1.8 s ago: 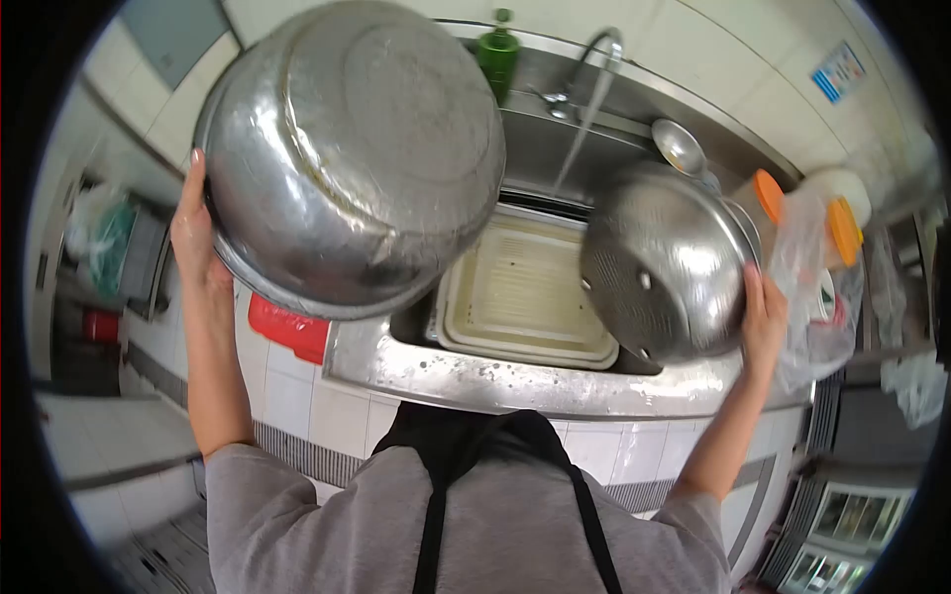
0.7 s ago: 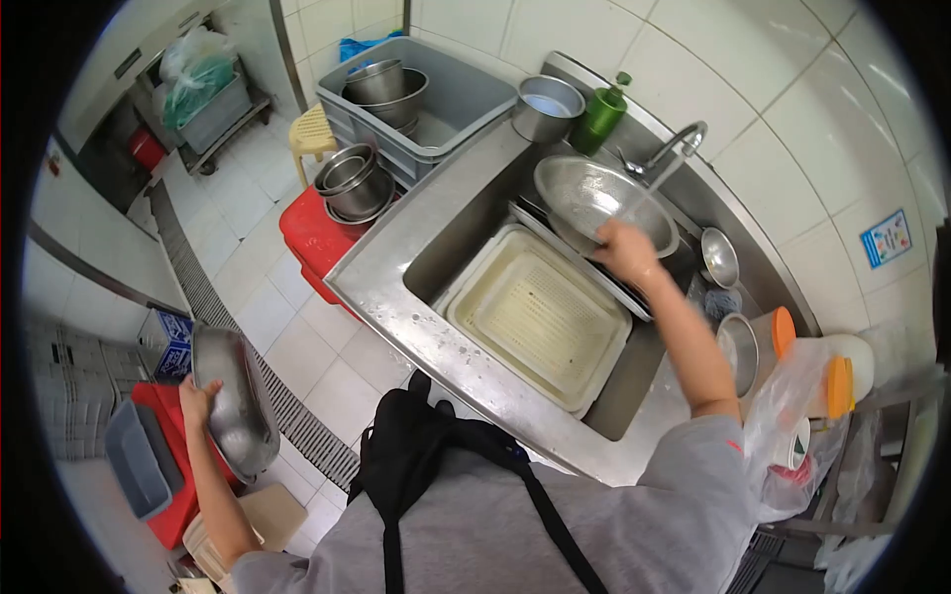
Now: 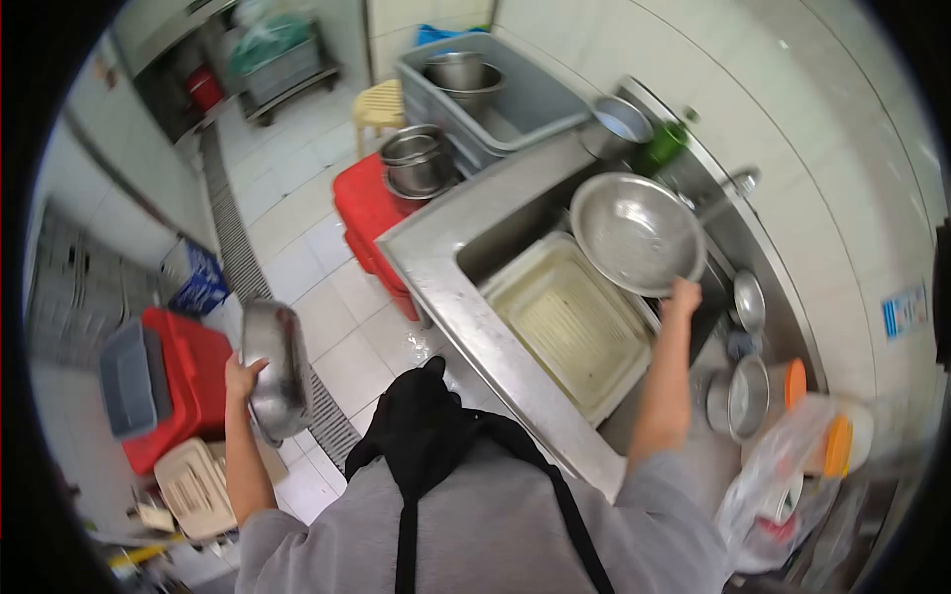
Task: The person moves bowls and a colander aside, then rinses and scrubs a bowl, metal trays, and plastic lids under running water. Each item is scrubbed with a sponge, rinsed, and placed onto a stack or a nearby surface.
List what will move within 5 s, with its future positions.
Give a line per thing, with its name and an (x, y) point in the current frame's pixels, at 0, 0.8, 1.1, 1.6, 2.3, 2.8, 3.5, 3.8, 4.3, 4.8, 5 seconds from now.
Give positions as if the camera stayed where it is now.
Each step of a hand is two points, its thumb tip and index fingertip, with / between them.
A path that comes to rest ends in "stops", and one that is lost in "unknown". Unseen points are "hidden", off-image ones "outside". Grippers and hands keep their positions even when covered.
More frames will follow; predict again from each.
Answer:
large steel basin: (275, 371) (239, 396) (210, 390) (123, 387) (99, 385) (122, 380) (148, 184) hidden hidden hidden hidden
steel colander: (637, 233) (503, 204) (470, 168) (121, 339) (94, 376) (120, 372) (149, 185) hidden hidden hidden hidden
steel mixing bowl: (467, 89) (467, 89) (467, 89) (467, 89) (467, 89) (467, 89) (466, 87) (469, 93) (485, 65) (505, 53) (519, 51)
small steel pot: (455, 70) (455, 70) (455, 70) (455, 70) (455, 70) (455, 70) (455, 70) (455, 71) (456, 68) (452, 72) (463, 89)
left hand: (263, 358)/(253, 344) (283, 418)/(274, 409) (280, 411)/(272, 402) (203, 393)/(198, 392) (128, 404)/(126, 399) (145, 410)/(142, 401) (366, 94)/(367, 75) (454, 72)/(457, 58) (452, 62)/(456, 61) (447, 81)/(448, 80) (448, 89)/(453, 90)
right hand: (675, 275)/(679, 274) (604, 178)/(608, 181) (601, 91)/(586, 74) (199, 223)/(200, 202) (208, 266)/(213, 260) (346, 280)/(352, 284) (486, 82)/(496, 91) (486, 86)/(488, 89) (478, 62)/(476, 59) (516, 54)/(511, 50) (549, 57)/(545, 54)

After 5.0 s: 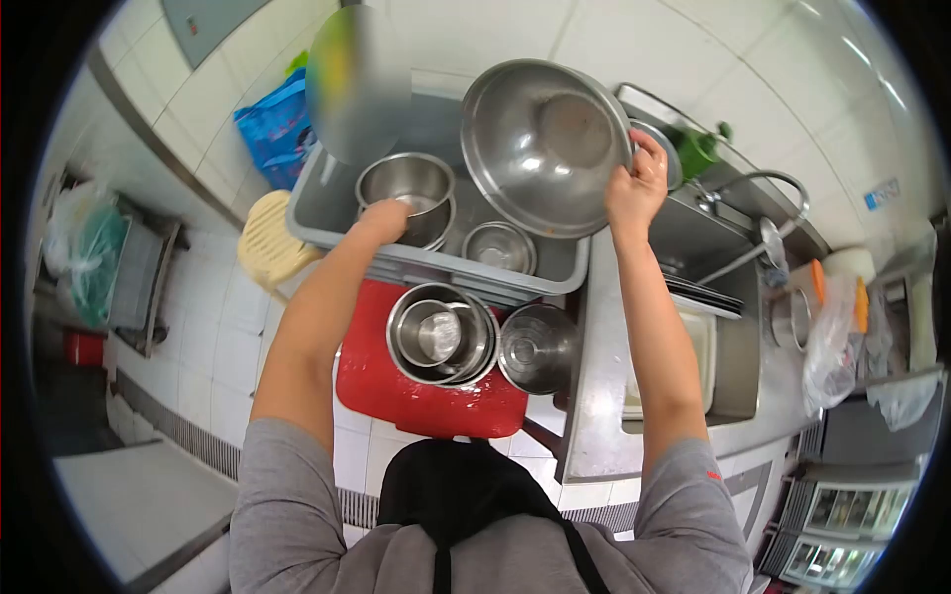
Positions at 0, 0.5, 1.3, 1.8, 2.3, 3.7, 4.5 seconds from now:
steel mixing bowl: (547, 148) (742, 287) (754, 250) (757, 238) (748, 233) (765, 255) (726, 247)
left hand: (402, 222)/(406, 214) (631, 243)/(636, 235) (749, 296)/(748, 285) (729, 276)/(735, 270) (738, 272)/(725, 243) (788, 289)/(769, 294) (743, 306)/(729, 295)
right hand: (625, 162)/(622, 163) (766, 324)/(776, 312) (780, 287)/(782, 294) (784, 272)/(784, 282) (776, 272)/(776, 281) (780, 281)/(784, 289) (756, 230)/(761, 220)

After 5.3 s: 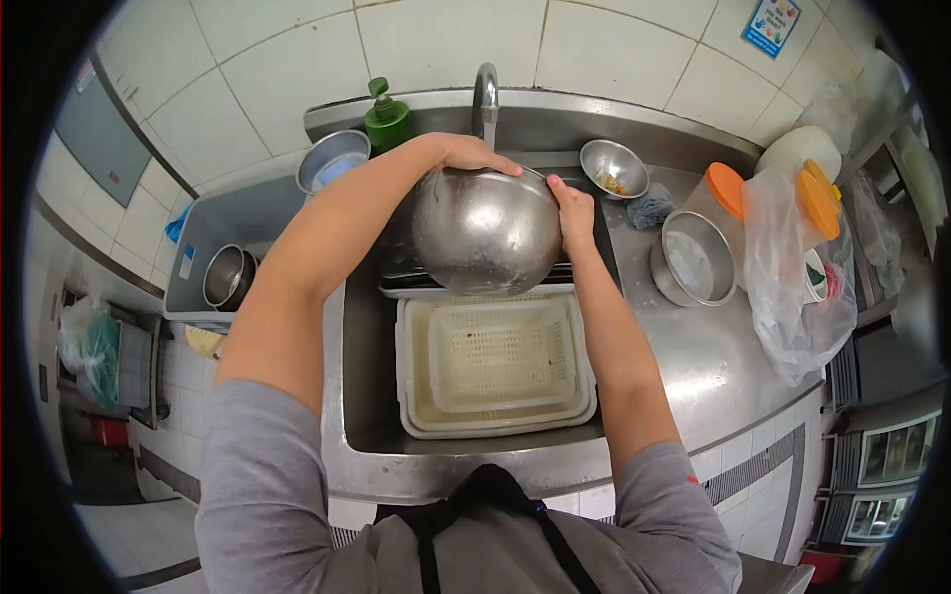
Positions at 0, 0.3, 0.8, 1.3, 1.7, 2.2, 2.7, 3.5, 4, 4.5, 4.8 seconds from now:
steel mixing bowl: (487, 227) (519, 227) (527, 220) (515, 223) (514, 222) (517, 218) (516, 218) (518, 217) (519, 218) (526, 213) (527, 222)
left hand: (520, 178)/(490, 177) (531, 184)/(511, 195) (523, 195)/(492, 207) (452, 279)/(458, 265) (441, 250)/(458, 237) (448, 236)/(454, 230) (447, 247)/(449, 246) (447, 243)/(450, 239) (449, 245)/(448, 241) (491, 275)/(486, 275) (483, 213)/(495, 190)
right hand: (548, 175)/(549, 202) (559, 169)/(576, 192) (534, 197)/(572, 207) (525, 299)/(536, 294) (526, 293)/(530, 293) (521, 285)/(526, 288) (520, 288)/(525, 290) unknown

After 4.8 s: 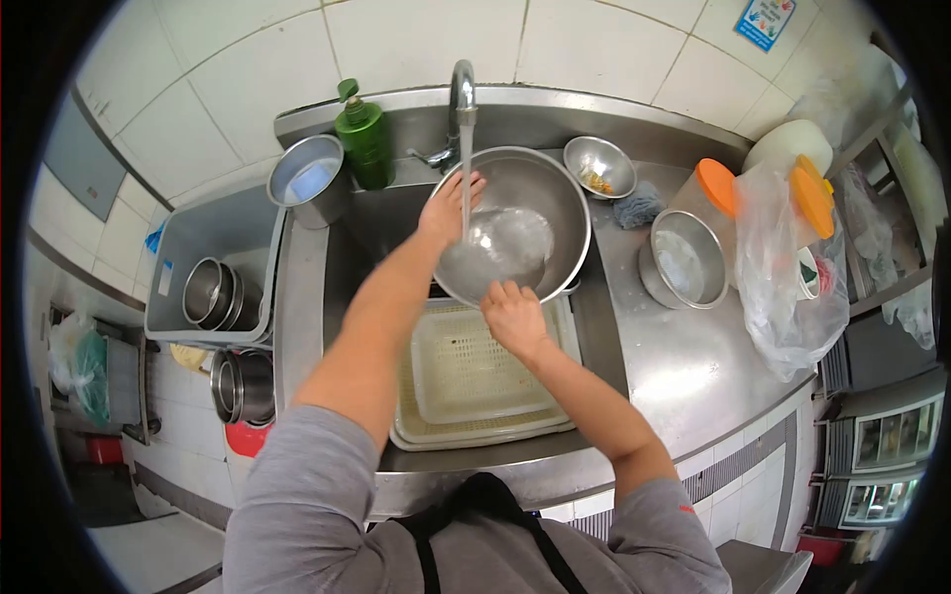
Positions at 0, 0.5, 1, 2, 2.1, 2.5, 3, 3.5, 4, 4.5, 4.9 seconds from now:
steel mixing bowl: (510, 227) (523, 242) (502, 226) (461, 237) (444, 248) (310, 384) outside outside outside hidden hidden
left hand: (463, 218)/(475, 193) (455, 296)/(445, 281) (462, 290)/(451, 268) (402, 285)/(384, 255) (397, 309)/(370, 291) (240, 354)/(277, 349) outside outside outside (335, 414)/(329, 393) (344, 314)/(364, 331)
right hand: (490, 305)/(495, 307) (514, 324)/(521, 308) (462, 255)/(466, 262) (522, 265)/(501, 256) (485, 279)/(467, 268) (386, 394)/(392, 384) (299, 457)/(308, 446) (245, 523)/(249, 513) (408, 479)/(420, 470) (472, 306)/(454, 271) (473, 303)/(464, 293)

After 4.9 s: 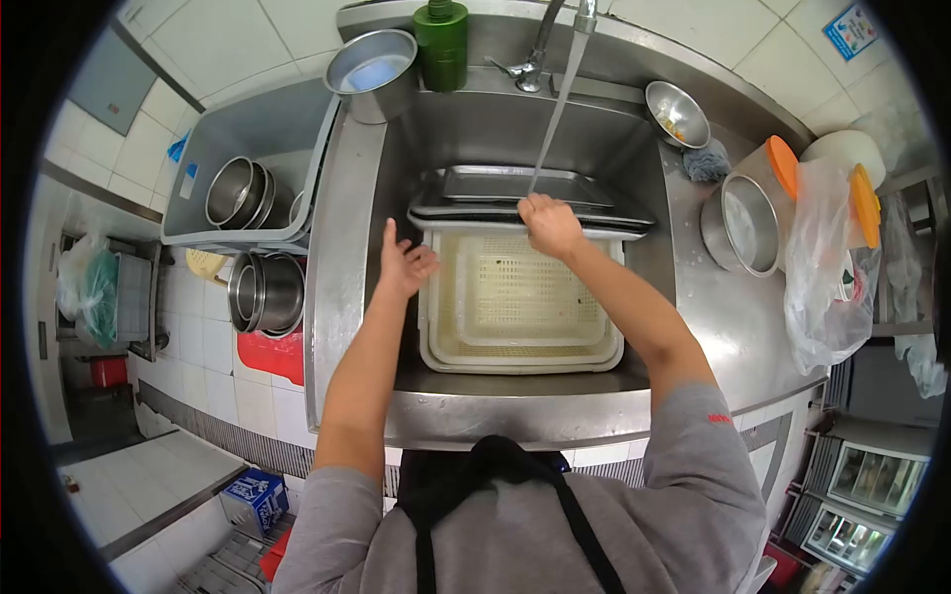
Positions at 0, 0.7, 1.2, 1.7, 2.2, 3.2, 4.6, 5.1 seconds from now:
small metal tray: (520, 189) (522, 240) (518, 241) (524, 207) (539, 206) (519, 210) (420, 177) (323, 183)
large metal tray: (528, 217) (522, 267) (519, 262) (527, 220) stops
scrubbing sponge: hidden hidden hidden (738, 225) (734, 216) (457, 179) (599, 230) (438, 161)
stack of cream plastic baskets: (520, 297) (520, 297) (506, 360) (515, 319) stops
left hand: (395, 216)/(410, 238) (426, 299)/(412, 300) (427, 292)/(440, 308) (430, 225)/(428, 248) (562, 137)/(565, 143) (442, 230)/(429, 226) (352, 170)/(359, 157) (251, 203)/(234, 199)
right hand: (537, 222)/(530, 209) (558, 311)/(559, 302) (622, 309)/(616, 344) (610, 269)/(621, 309) (735, 228)/(736, 206) (450, 197)/(446, 166) (590, 239)/(599, 223) (430, 193)/(430, 166)

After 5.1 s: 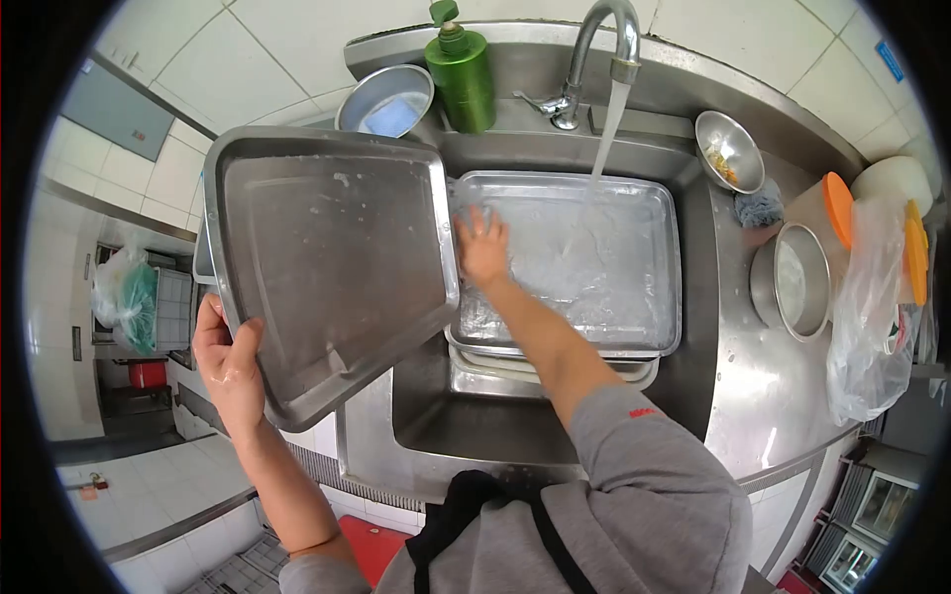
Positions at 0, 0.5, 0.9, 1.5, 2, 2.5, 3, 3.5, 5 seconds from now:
small metal tray: (334, 267) (538, 288) (556, 267) (550, 275) (554, 279) (500, 264) (478, 292) (599, 345) (530, 295)
large metal tray: (565, 263) (565, 263) (565, 263) (565, 263) (565, 263) (517, 284) (496, 294) (608, 332) (548, 310)
scrubbing sponge: (470, 208) (675, 282) (638, 251) (604, 293) (785, 263) (790, 282) stops
left hand: (253, 320)/(235, 319) (445, 290)/(435, 257) (484, 271)/(473, 259) (464, 273)/(446, 255) (462, 274)/(449, 274) (392, 263)/(392, 244) (346, 283)/(331, 259) (509, 279)/(494, 243) (586, 230)/(601, 231)
right hand: (462, 242)/(461, 213) (659, 292)/(668, 271) (622, 260)/(637, 237) (608, 320)/(597, 295) (782, 270)/(790, 246) (564, 151)/(568, 162) (627, 319)/(627, 303) (681, 418)/(690, 394) (562, 137)/(556, 139)

